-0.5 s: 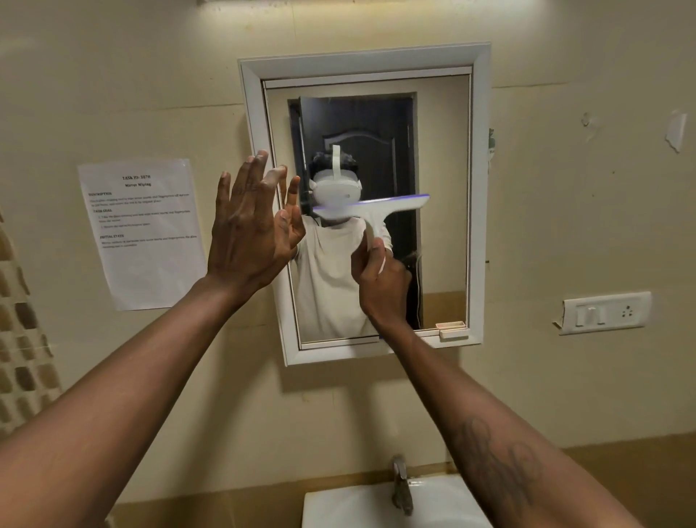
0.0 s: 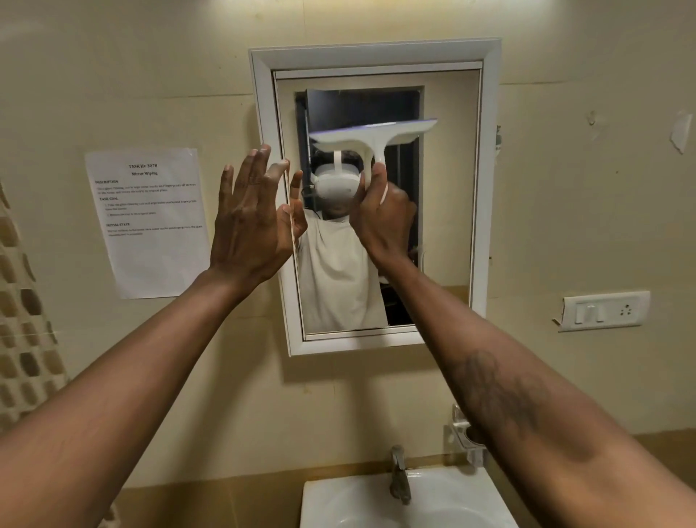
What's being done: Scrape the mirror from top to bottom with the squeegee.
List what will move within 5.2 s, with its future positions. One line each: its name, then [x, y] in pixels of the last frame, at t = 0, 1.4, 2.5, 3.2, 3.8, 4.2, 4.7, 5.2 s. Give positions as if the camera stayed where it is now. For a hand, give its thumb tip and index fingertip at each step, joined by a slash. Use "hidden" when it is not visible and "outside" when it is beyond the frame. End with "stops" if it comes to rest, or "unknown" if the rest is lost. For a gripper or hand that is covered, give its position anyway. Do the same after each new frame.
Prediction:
white squeegee with blue blade: [376, 142] [348, 197] [367, 267] [401, 297] [423, 234] [427, 261] [427, 305] [417, 336]
left hand: [281, 207]/[277, 163] [261, 246]/[261, 199] [272, 282]/[277, 236] [301, 291]/[308, 247] [314, 288]/[323, 242] [326, 287]/[335, 241] [322, 307]/[332, 260] [317, 321]/[325, 274]
right hand: [379, 171]/[359, 199] [354, 222]/[339, 242] [374, 290]/[360, 301] [405, 324]/[390, 353] [432, 259]/[410, 286] [433, 285]/[413, 308] [431, 330]/[417, 367] [425, 357]/[419, 396]

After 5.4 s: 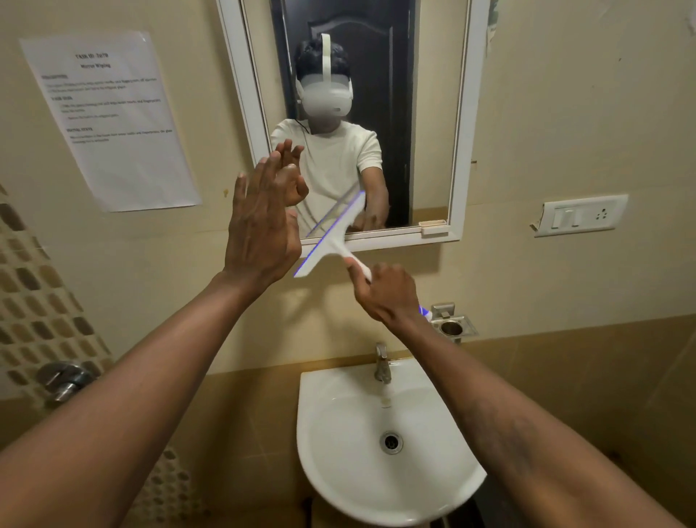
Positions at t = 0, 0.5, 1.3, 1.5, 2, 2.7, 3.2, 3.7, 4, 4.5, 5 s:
white squeegee with blue blade: [336, 241] [293, 227] [311, 224] [332, 225] [391, 216] [439, 218] [432, 208] [409, 217] [407, 236] [408, 240] [421, 283]
left hand: [282, 217]/[288, 167] [247, 214]/[246, 164] [238, 211]/[234, 161] [248, 215]/[246, 165] [298, 220]/[302, 173] [347, 214]/[353, 167] [329, 217]/[334, 170] [325, 222]/[330, 177] [327, 223]/[332, 178] [333, 239]/[339, 194] [361, 316]/[359, 274]
right hand: [353, 260]/[376, 290] [309, 230]/[344, 244] [334, 227]/[359, 217] [356, 227]/[380, 225] [410, 222]/[446, 240] [454, 233]/[475, 261] [442, 226]/[434, 264] [415, 235]/[401, 273] [410, 250]/[399, 284] [417, 256]/[407, 297] [425, 303]/[427, 342]

